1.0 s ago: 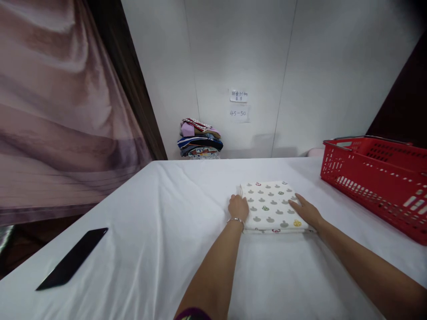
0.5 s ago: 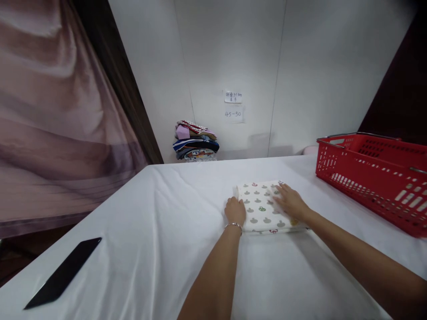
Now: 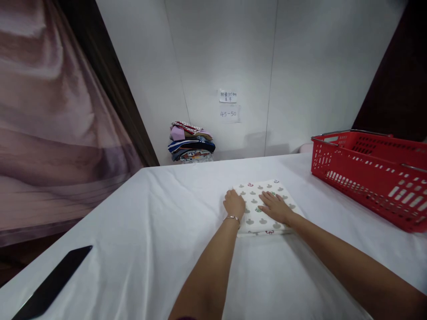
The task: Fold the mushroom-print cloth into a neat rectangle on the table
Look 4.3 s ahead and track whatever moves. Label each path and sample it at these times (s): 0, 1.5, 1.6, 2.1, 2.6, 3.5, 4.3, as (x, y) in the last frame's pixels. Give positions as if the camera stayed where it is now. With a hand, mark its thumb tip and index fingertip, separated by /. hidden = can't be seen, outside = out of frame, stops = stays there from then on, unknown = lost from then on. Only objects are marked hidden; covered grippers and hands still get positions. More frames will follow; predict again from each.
white mushroom-print cloth: (264, 208) (266, 207) (264, 206) (259, 199) (264, 199) (266, 196) (266, 194)
left hand: (238, 197)/(235, 193) (243, 198)/(242, 192) (242, 200)/(242, 192) (241, 198)/(240, 194) (235, 198)/(239, 186) (250, 213)/(255, 208) (262, 212)/(264, 212)
right hand: (260, 207)/(259, 196) (289, 206)/(294, 196) (287, 199)/(289, 188) (282, 191)/(280, 185) (284, 215)/(273, 204) (295, 218)/(291, 212) (291, 215)/(286, 214)

